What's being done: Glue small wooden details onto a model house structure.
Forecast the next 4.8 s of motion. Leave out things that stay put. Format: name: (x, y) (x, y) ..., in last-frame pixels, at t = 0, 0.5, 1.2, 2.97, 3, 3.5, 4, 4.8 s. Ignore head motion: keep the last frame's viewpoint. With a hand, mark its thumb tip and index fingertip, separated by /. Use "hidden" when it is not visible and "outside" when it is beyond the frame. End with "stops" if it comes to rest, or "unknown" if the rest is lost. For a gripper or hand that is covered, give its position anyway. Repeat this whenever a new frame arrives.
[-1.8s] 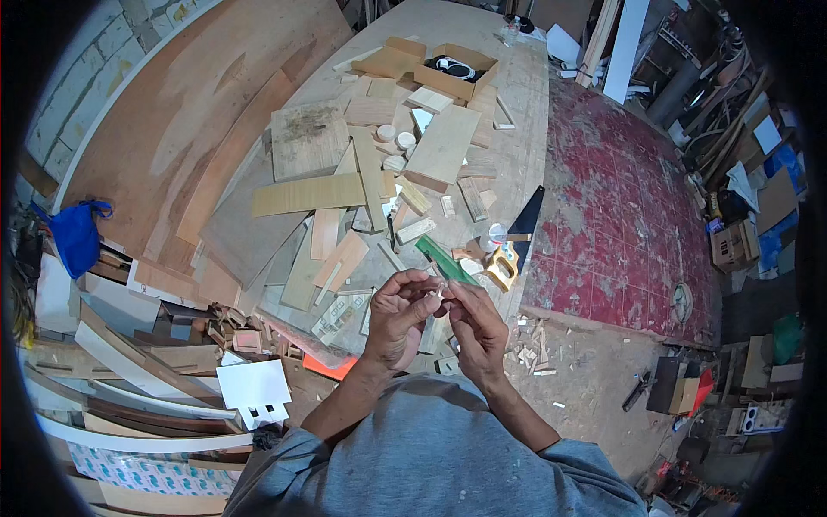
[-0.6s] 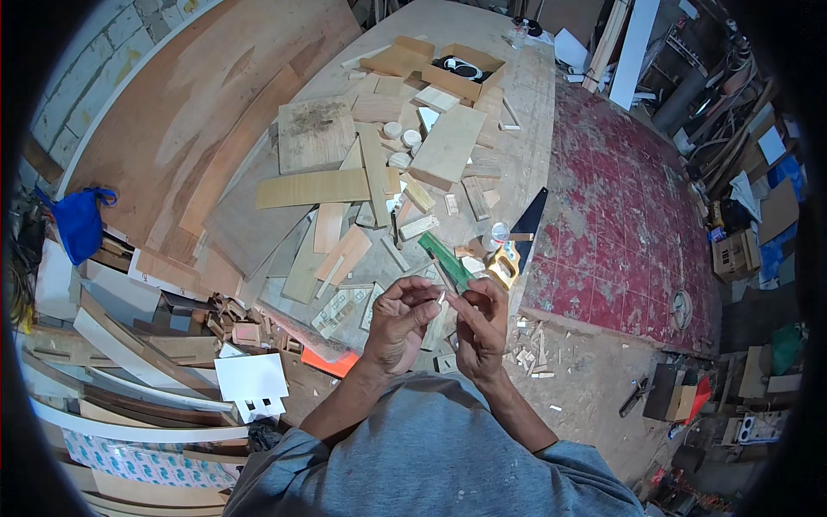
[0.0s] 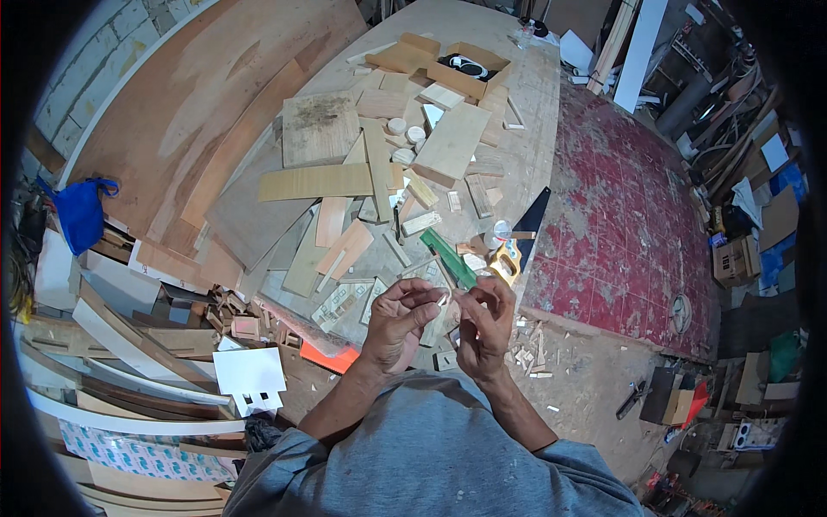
small pale wooden detail piece: (440, 300) (442, 303) (434, 297) (351, 312) (349, 311) (349, 305) (344, 306) (365, 314)
right hand: (466, 319)/(453, 295) (461, 324)/(446, 299) (467, 318)/(448, 294) (352, 312)/(358, 302) (350, 312)/(357, 302) (347, 310)/(356, 298) (346, 306)/(351, 296) (363, 309)/(367, 304)

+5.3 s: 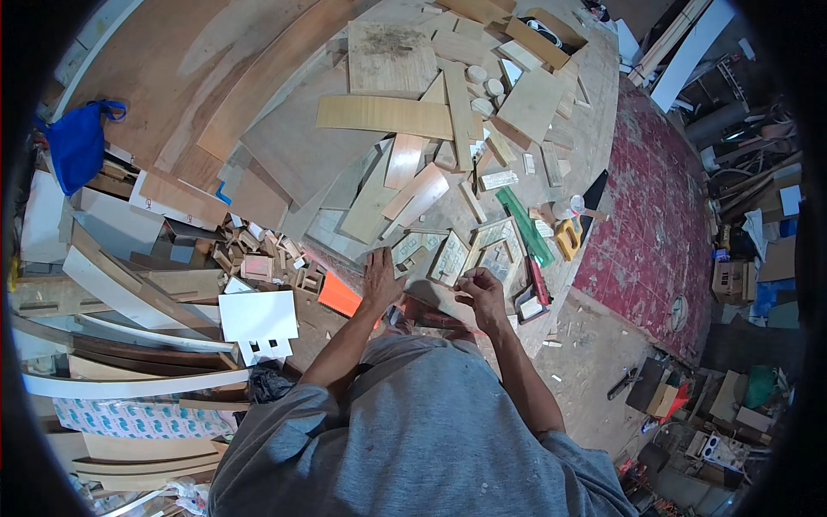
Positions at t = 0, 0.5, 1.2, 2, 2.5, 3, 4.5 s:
narrow wooden model house with drawn windows: (412, 251) (446, 224) (508, 205) (503, 202) (566, 232) (602, 240) (594, 235)
small pale wooden detail piece: (460, 283) (447, 255) (478, 237) (476, 242) hidden hidden hidden
left hand: (405, 278)/(387, 246) (431, 261)/(407, 226) (472, 240)/(443, 199) (470, 242)/(439, 200) (518, 276)/(490, 203) (524, 269)/(520, 231) (541, 270)/(553, 254)
right hand: (463, 280)/(464, 276) (450, 261)/(457, 252) (486, 249)/(498, 238) (492, 260)/(510, 248) (524, 274)/(538, 186) (545, 269)/(565, 197) (570, 264)/(546, 207)

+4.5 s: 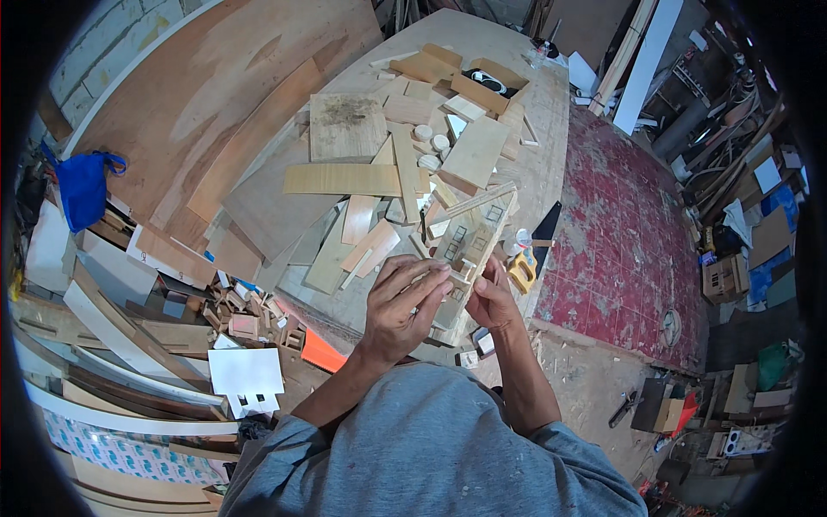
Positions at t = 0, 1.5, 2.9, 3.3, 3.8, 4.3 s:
left hand: (444, 287)/(447, 270) (430, 294)/(424, 268) (425, 303)/(426, 280) (422, 303)/(424, 285) (420, 301)/(424, 285) (427, 305)/(412, 265)
right hand: (478, 281)/(461, 237) (449, 293)/(457, 240) stops

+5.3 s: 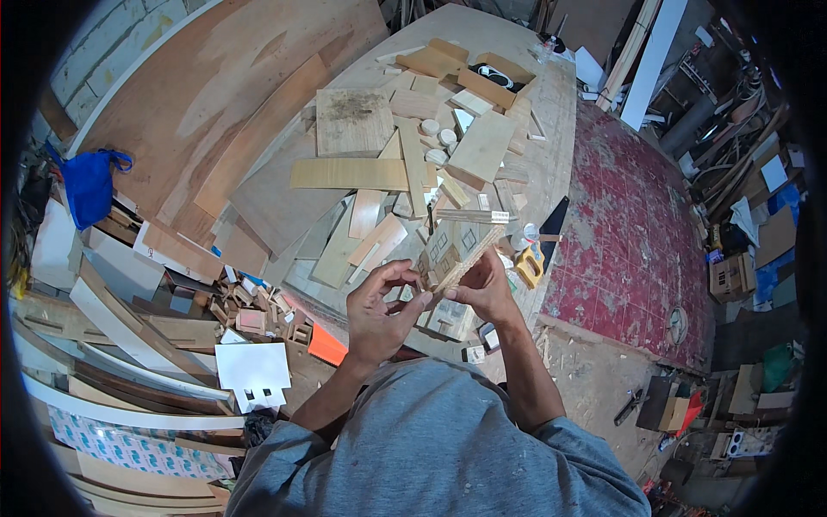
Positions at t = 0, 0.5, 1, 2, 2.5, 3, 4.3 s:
narrow wooden model house with drawn windows: (457, 248) (456, 246) (468, 244) (420, 213) (407, 209) (384, 249) (382, 291)
left hand: (426, 299)/(410, 264) (426, 298)/(409, 260) (420, 296)/(407, 259) (404, 264)/(412, 255) (391, 258)/(397, 250) (371, 278)/(375, 274) (370, 309)/(360, 315)
right hand: (444, 295)/(460, 224) (443, 295)/(461, 222) (480, 277)/(457, 229) (463, 249)/(464, 219) (444, 259)/(457, 227) (450, 277)/(459, 250) (497, 352)/(505, 340)

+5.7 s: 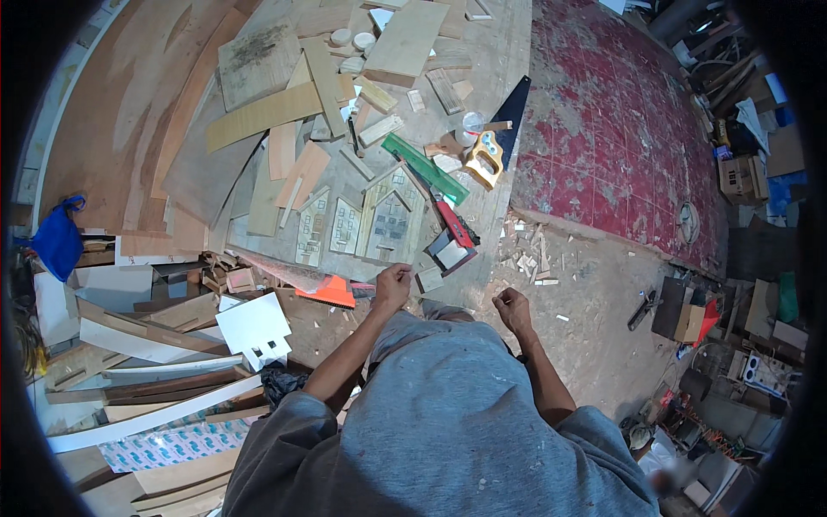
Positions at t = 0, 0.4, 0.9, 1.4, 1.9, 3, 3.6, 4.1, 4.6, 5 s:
narrow wooden model house with drawn windows: (311, 229) (311, 229) (311, 229) (311, 229) (311, 229) (311, 229) (317, 227) (280, 180) (277, 182) (274, 169)
thin brown wooden strip: (419, 282) (391, 263) (363, 285) (367, 265) (359, 275) (331, 251) (332, 252) (325, 222) (327, 220) (313, 233)
left hand: (411, 275)/(412, 271) (391, 275)/(390, 269) (343, 279)/(343, 272) (343, 264)/(348, 258) (352, 281)/(363, 273) (307, 233)/(308, 233) (310, 239)/(311, 232) (277, 224)/(268, 205) (272, 231)/(259, 195) (266, 221)/(262, 178)
right hand: (493, 298)/(499, 299) (444, 277)/(442, 273) (425, 256)/(433, 254) (410, 260)/(410, 251) (363, 282)/(370, 272) (334, 244)/(338, 247) (336, 257)/(338, 260) (329, 228)/(332, 224) (335, 224)/(335, 212) (327, 234)/(320, 222)

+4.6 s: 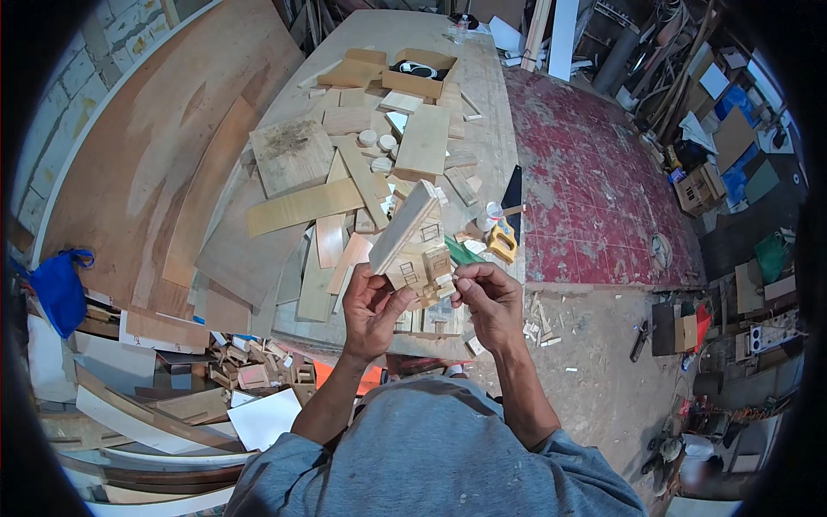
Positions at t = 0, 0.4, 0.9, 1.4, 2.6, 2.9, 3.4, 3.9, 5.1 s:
narrow wooden model house with drawn windows: (417, 249) (418, 239) (422, 239) (427, 237) (429, 239) (427, 240) (428, 243) (426, 242) (359, 269)
thin brown wooden strip: (454, 279) (456, 285) (453, 296) (450, 297) (455, 300) (452, 300) (452, 303) (450, 303) hidden
left hand: (408, 291)/(392, 262) (408, 281)/(398, 247) (410, 285)/(406, 242) (417, 284)/(418, 240) (414, 284)/(409, 240) (411, 286)/(409, 243) (415, 288)/(411, 241) (408, 286)/(407, 244) (354, 289)/(350, 276)
right hand: (461, 281)/(459, 273) (467, 285)/(464, 276) (462, 299)/(461, 285) (461, 303)/(459, 290) (465, 304)/(465, 293) (463, 305)/(464, 296) (466, 309)/(465, 298) (470, 306)/(466, 297) (518, 293)/(518, 288)

